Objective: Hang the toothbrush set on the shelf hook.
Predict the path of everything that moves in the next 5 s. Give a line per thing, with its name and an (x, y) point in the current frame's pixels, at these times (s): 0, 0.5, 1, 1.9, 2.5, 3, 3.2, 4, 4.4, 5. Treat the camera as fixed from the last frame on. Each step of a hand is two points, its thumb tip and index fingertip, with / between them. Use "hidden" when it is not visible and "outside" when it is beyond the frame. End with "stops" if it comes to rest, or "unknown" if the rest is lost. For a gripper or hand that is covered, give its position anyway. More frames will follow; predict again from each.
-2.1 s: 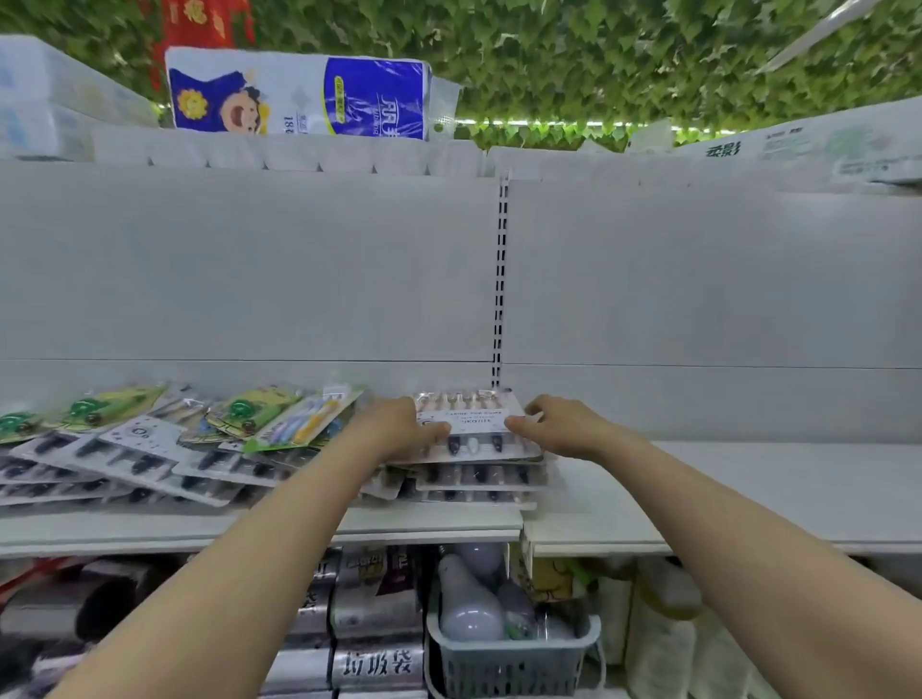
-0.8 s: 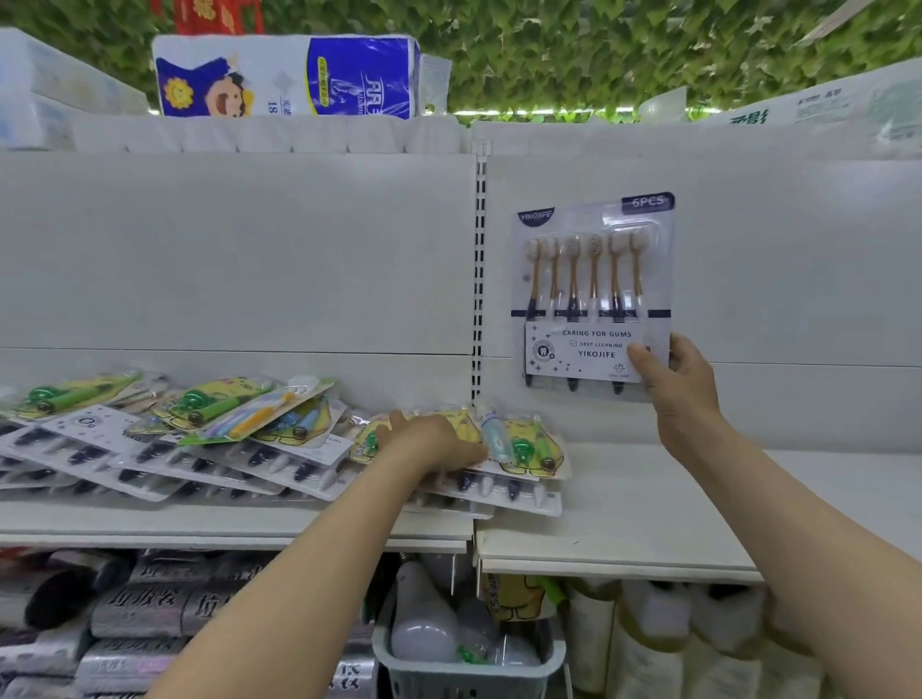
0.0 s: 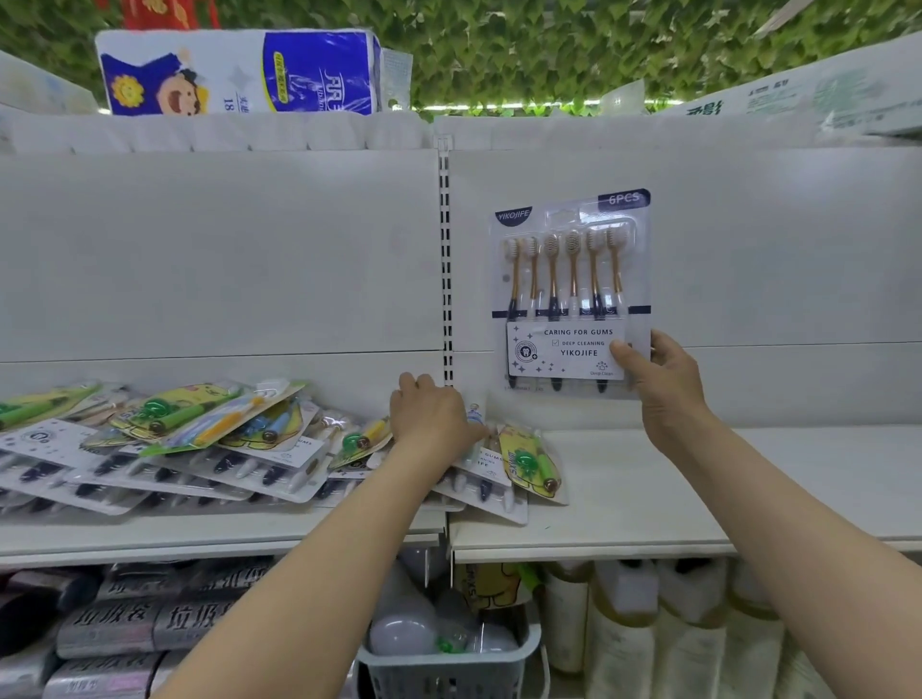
six-pack toothbrush set: (571, 294) (599, 265) (414, 254) outside outside outside outside outside outside outside
single toothbrush in clear tube: (474, 421) (465, 385) (119, 365) hidden outside outside outside outside outside outside
left hand: (486, 421)/(445, 414) (467, 404)/(450, 413) (262, 403)/(245, 379) outside outside outside outside outside outside outside
right hand: (612, 343)/(615, 330) (634, 316)/(635, 307) (451, 305)/(450, 303) outside outside outside outside outside outside outside

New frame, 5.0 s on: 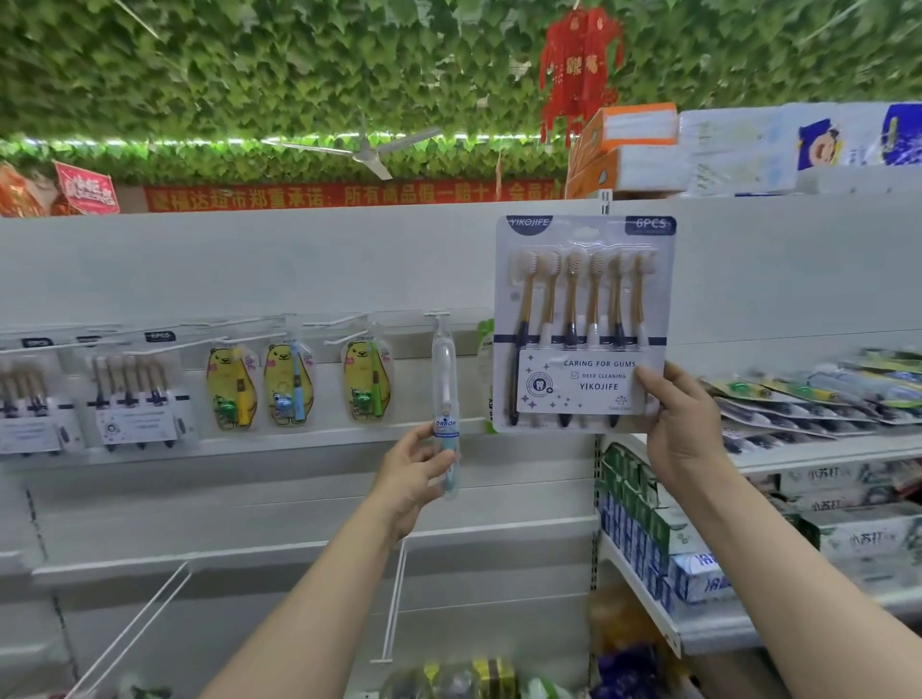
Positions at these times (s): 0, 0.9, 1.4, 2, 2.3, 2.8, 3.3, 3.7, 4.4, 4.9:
six-pack toothbrush set: (582, 323) (563, 347) (550, 349) (542, 351) (548, 353) (470, 351) (304, 364) (130, 408) outside outside
single toothbrush in clear tube: (445, 408) (441, 403) (436, 393) (437, 390) (447, 386) stops
left hand: (454, 458)/(447, 430) (445, 447)/(438, 423) (437, 432)/(432, 411) (439, 424)/(433, 401) (432, 396)/(421, 390) (400, 434)/(398, 424) (244, 466)/(244, 457) (50, 516)/(52, 511) outside outside
right hand: (637, 371)/(635, 356) (616, 389)/(616, 374) (603, 389)/(604, 375) (597, 390)/(600, 376) (605, 401)/(605, 385) (524, 406)/(530, 389) (378, 408)/(386, 397) (220, 341)/(226, 343) outside outside

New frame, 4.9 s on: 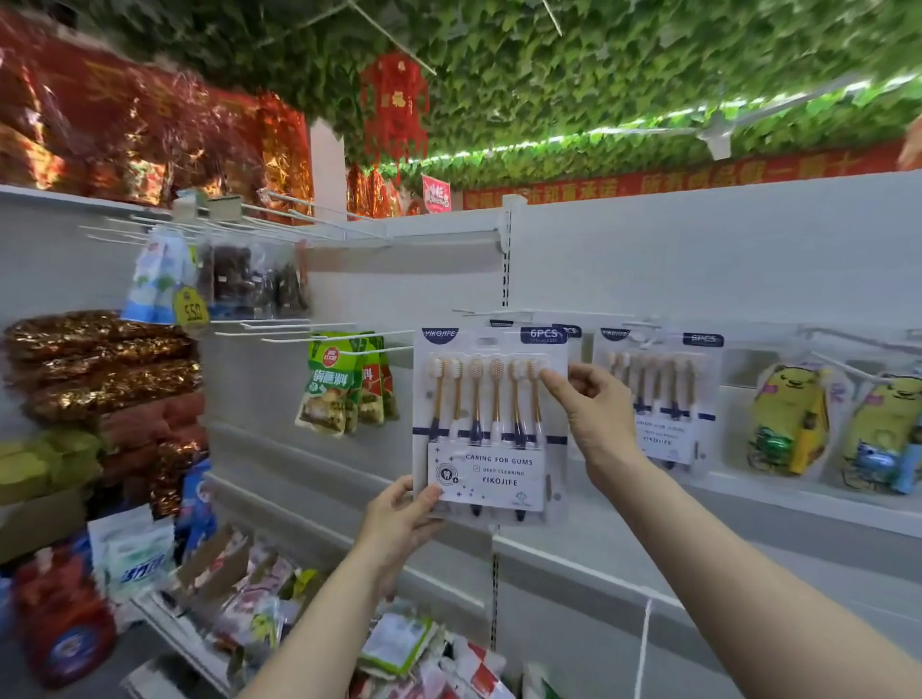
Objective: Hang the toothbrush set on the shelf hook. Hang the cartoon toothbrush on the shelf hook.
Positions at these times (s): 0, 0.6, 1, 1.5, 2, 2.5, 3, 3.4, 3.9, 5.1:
six-pack toothbrush set: (490, 425) (472, 407) (495, 395) (517, 384) (512, 385) (485, 383) (485, 383) (485, 383) hidden hidden
left hand: (438, 491)/(438, 489) (435, 468)/(438, 462) (459, 444)/(461, 442) (483, 431)/(485, 429) (480, 428)/(479, 429) (474, 459)/(473, 419) (707, 629)/(701, 541) outside unknown
right hand: (542, 373)/(554, 372) (518, 365)/(529, 365) (536, 359)/(554, 359) (552, 354)/(566, 356) (548, 356)/(569, 360) (561, 469)/(581, 425) outside unknown

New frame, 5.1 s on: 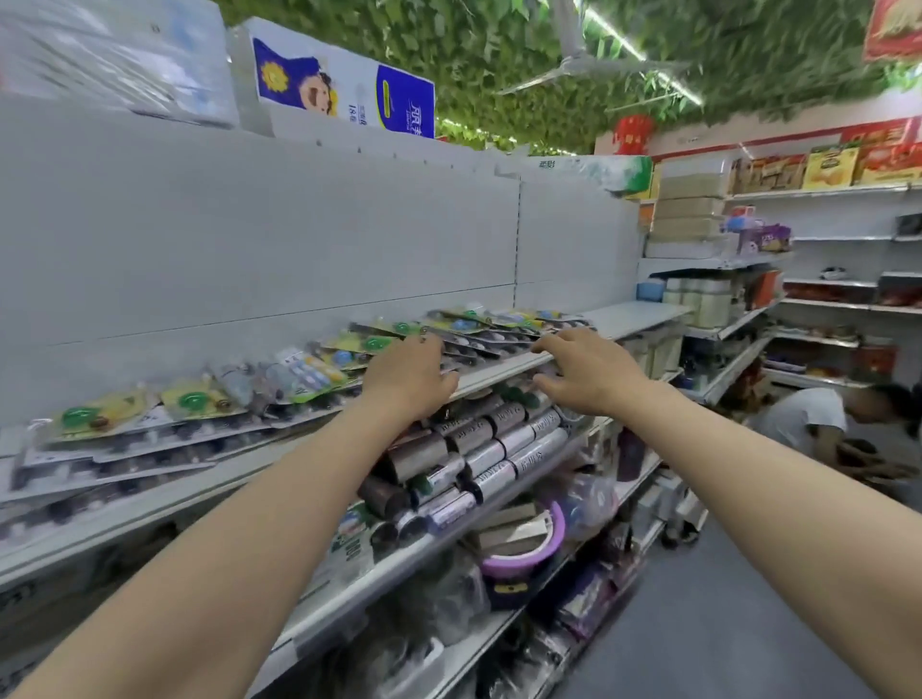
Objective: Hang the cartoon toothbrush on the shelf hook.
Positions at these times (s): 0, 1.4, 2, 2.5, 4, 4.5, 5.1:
yellow cartoon toothbrush pack: hidden (538, 317) (538, 317) (541, 313) (598, 301) (608, 314) (574, 356)
green cartoon toothbrush pack: hidden (586, 317) (586, 317) (585, 318) (639, 319) (648, 309) (626, 324)
left hand: (457, 371)/(435, 353) (570, 307)/(549, 303) (563, 306)/(533, 312) (562, 306)/(531, 304) (613, 302)/(606, 302) (630, 324)/(618, 321) (610, 371)/(591, 372)
right hand: (533, 374)/(533, 342) (600, 298)/(589, 291) (575, 306)/(566, 303) (571, 318)/(570, 320) (625, 328)/(632, 322) (637, 313)/(636, 309) (608, 327)/(596, 318)

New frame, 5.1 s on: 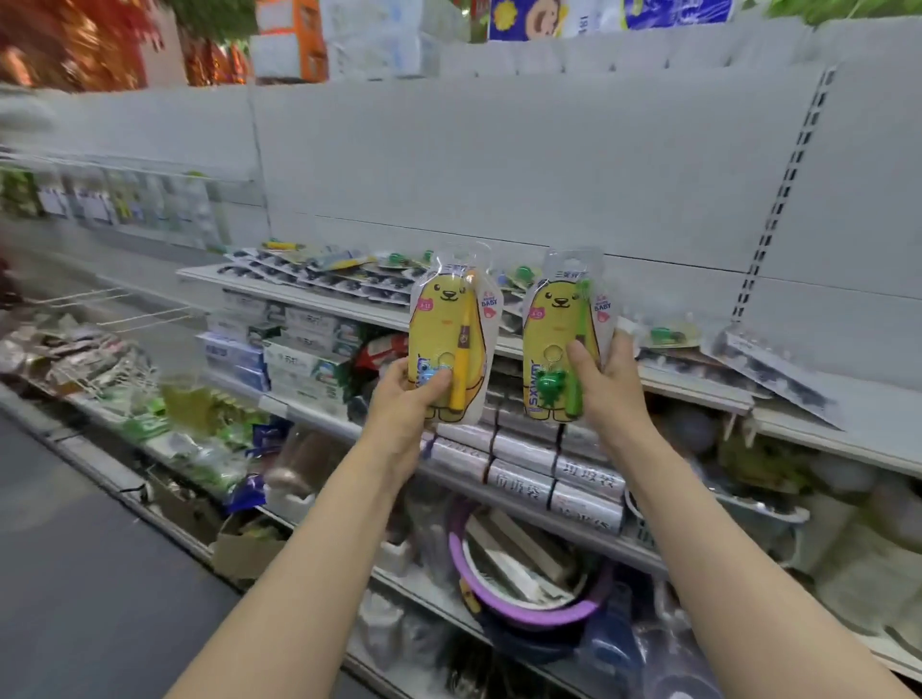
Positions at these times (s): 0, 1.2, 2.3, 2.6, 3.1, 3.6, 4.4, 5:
yellow cartoon toothbrush pack: (451, 337) (5, 231) (26, 213) (54, 208) (65, 210) (71, 206) (56, 208) (3, 194)
green cartoon toothbrush pack: (563, 339) (79, 225) (46, 197) (68, 196) (79, 198) (122, 198) stops
left hand: (449, 377)/(435, 363) outside (12, 227)/(17, 224) (40, 221)/(47, 217) (51, 223)/(62, 221) (58, 220)/(65, 216) (44, 221)/(51, 217) outside/(9, 207)
right hand: (572, 339)/(583, 321) (87, 229)/(97, 226) (51, 200)/(58, 198) (69, 202)/(78, 199) (81, 203)/(90, 201) (123, 201)/(130, 201) (33, 182)/(51, 189) outside

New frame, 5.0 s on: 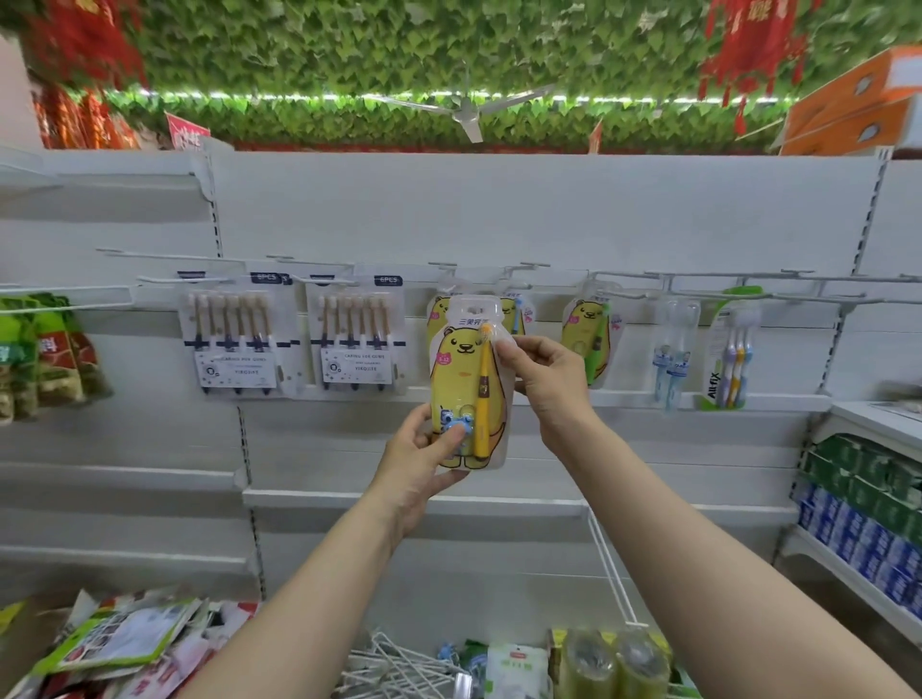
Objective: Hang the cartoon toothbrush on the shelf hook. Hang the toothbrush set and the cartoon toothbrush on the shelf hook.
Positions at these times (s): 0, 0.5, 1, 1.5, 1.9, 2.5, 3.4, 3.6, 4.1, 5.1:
yellow cartoon toothbrush pack: (471, 383) (441, 365) (445, 350) (448, 337) (449, 336) (451, 336) (451, 336) hidden hidden hidden
left hand: (467, 426)/(459, 410) (434, 399)/(420, 398) (440, 381)/(428, 377) (445, 366)/(437, 364) (445, 366)/(435, 363) (445, 381)/(424, 353) outside outside outside outside
right hand: (498, 343)/(501, 345) (465, 320)/(468, 322) (467, 315)/(469, 316) (467, 309)/(471, 310) (465, 308)/(471, 309) (504, 361)/(518, 346) outside outside outside outside

